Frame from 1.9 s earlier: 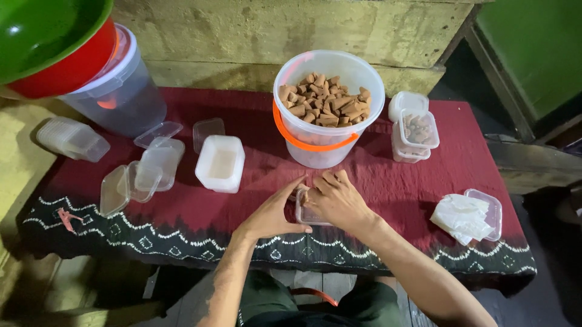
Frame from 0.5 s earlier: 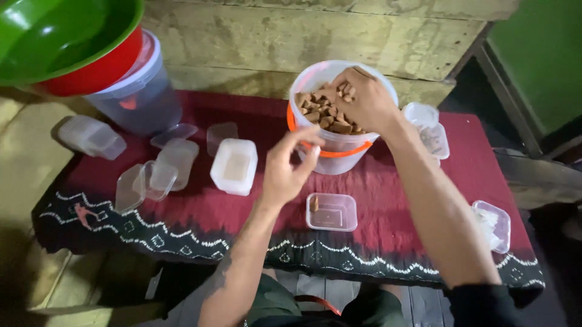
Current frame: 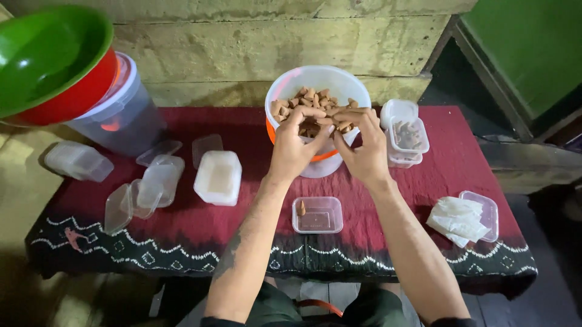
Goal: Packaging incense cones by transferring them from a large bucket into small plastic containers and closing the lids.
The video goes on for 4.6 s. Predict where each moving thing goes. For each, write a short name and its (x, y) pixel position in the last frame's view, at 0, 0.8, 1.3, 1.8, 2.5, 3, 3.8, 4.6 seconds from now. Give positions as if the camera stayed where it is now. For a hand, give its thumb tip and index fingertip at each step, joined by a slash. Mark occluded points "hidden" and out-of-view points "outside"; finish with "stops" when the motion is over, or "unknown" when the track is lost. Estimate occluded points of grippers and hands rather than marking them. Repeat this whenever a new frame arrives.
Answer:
brown incense cone: (327, 121) (325, 125) (332, 121) (329, 125) (332, 127) (333, 126) (337, 132) (317, 203)
left hand: (331, 126)/(322, 114) (323, 131)/(319, 121) (331, 127)/(324, 118) (325, 134)/(327, 117) (334, 133)/(335, 120) (330, 134)/(324, 111) (335, 135)/(336, 129) (309, 203)/(306, 180)
right hand: (336, 129)/(335, 118) (334, 126)/(336, 120) (345, 121)/(347, 115) (340, 128)/(343, 123) (348, 127)/(339, 118) (345, 128)/(349, 121) (341, 131)/(342, 122) (319, 216)/(314, 203)

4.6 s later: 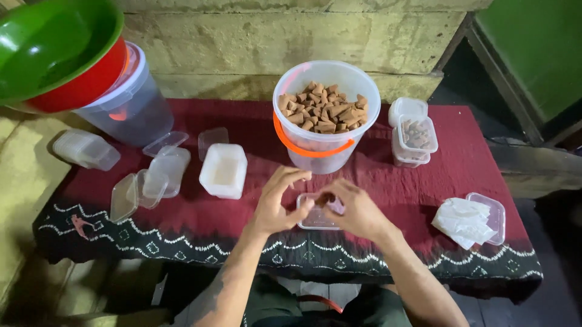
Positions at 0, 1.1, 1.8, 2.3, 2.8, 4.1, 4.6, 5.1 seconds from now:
brown incense cone: (322, 199) (304, 213) stops
brown incense cone: hidden hidden hidden hidden (327, 85) (320, 107) (323, 108) (325, 112)
left hand: (314, 198)/(312, 175) (309, 241)/(299, 180) (288, 192)/(285, 170) (299, 134)/(301, 112) (315, 104)/(312, 77) (328, 115)/(326, 101) (324, 115)/(323, 102) (322, 119)/(323, 106)
right hand: (324, 212)/(319, 198) (316, 218)/(321, 200) (318, 95)/(313, 92) (318, 99)/(321, 98) (328, 78)/(324, 72) (336, 112)/(330, 100) (334, 113)/(330, 100) (331, 118)/(331, 102)

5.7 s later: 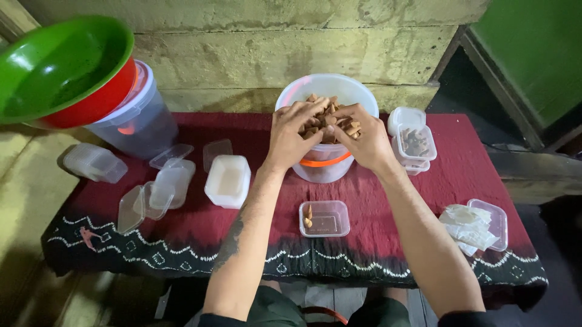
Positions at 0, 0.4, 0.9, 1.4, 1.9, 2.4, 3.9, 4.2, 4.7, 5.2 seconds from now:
brown incense cone: (330, 120) (330, 123) (330, 124) (337, 195) (313, 229) (313, 225) (309, 231) stops
brown incense cone: hidden hidden hidden hidden hidden hidden hidden hidden (325, 121) (338, 103)
left hand: (324, 132)/(327, 109) (327, 125)/(322, 120) (324, 124)/(324, 116) (300, 195)/(302, 178) (313, 244)/(310, 198) (312, 241)/(310, 196) (292, 133)/(303, 115) (312, 97)/(316, 73) (302, 102)/(312, 72) (329, 108)/(328, 94)
right hand: (330, 126)/(334, 111) (331, 130)/(337, 118) (328, 133)/(338, 107) (335, 200)/(335, 194) (313, 234)/(317, 231) (312, 234)/(316, 228) (339, 125)/(341, 122) (327, 129)/(336, 122) (323, 132)/(330, 126) (341, 106)/(349, 89)

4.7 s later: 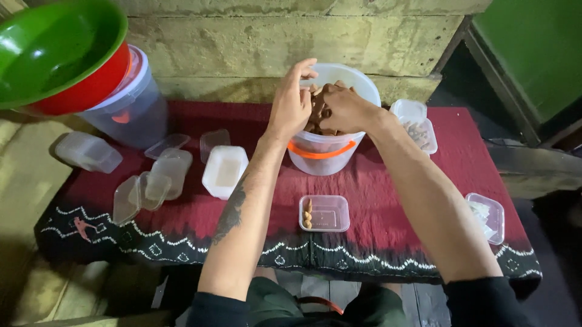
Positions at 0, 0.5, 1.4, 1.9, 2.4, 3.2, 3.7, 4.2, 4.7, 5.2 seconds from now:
brown incense cone: (326, 113) (341, 93) (335, 90) (336, 95) (340, 98) (349, 122) (352, 132) (351, 142) (348, 144) (325, 200)
left hand: (302, 92)/(314, 61) (330, 98)/(330, 84) (326, 92)/(325, 84) (328, 90)/(330, 78) (336, 102)/(337, 93) (348, 137)/(350, 111) (356, 140)/(357, 123) (340, 142)/(344, 126) (344, 148)/(342, 131) (316, 227)/(313, 179)
right hand: (324, 123)/(331, 117) (343, 96)/(351, 79) (342, 106)/(349, 82) (334, 102)/(336, 90) (344, 105)/(346, 96) (360, 128)/(358, 125) (361, 130)/(360, 126) (348, 149)/(359, 136) (347, 146)/(352, 136) (329, 206)/(330, 206)

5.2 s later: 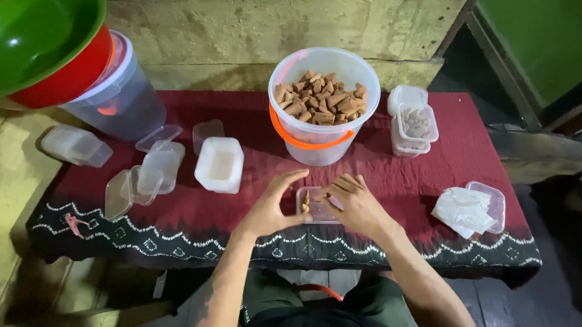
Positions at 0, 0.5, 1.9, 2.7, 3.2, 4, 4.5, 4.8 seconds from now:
brown incense cone: hidden hidden hidden hidden hidden (342, 96) (356, 110) (352, 114)
left hand: (312, 222)/(308, 173) (314, 232)/(307, 181) (311, 232)/(306, 180) (303, 205)/(293, 167) (313, 159)/(316, 141) (346, 104)/(343, 84) (357, 113)/(359, 101) (353, 118)/(353, 106)
right hand: (325, 200)/(326, 200) (317, 200)/(318, 202) (328, 199)/(329, 202) (346, 113)/(355, 121) (336, 80)/(337, 84) (352, 101)/(351, 96) (358, 108)/(355, 103) (360, 112)/(359, 110)

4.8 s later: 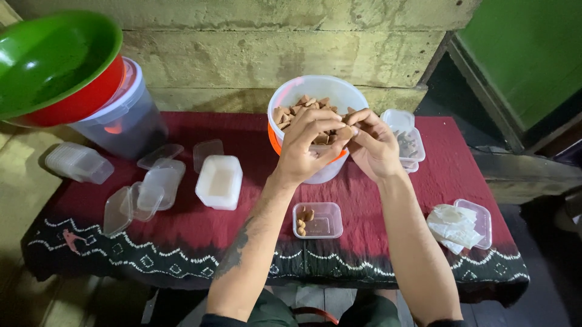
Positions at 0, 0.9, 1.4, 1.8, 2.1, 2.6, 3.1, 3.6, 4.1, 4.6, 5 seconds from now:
brown incense cone: (345, 133) (331, 134) (329, 136) (332, 134) (322, 133) (319, 133) (341, 152) (332, 156) (308, 219) (309, 224) (310, 225)
left hand: (346, 136)/(345, 125) (328, 139)/(325, 126) (326, 142)/(325, 129) (328, 142)/(324, 125) (317, 133)/(321, 117) (312, 134)/(317, 118) (347, 152)/(353, 139) (332, 162)/(333, 140) (310, 226)/(296, 184) (309, 245)/(302, 192) (311, 248)/(304, 192)
right hand: (352, 131)/(351, 129) (354, 134)/(347, 128) (346, 134)/(338, 133) (348, 136)/(343, 132) (340, 149)/(342, 135) (352, 148)/(348, 136) (349, 145)/(335, 139) (340, 160)/(340, 158) (318, 223)/(314, 216) (311, 227)/(316, 224) (313, 227)/(315, 225)

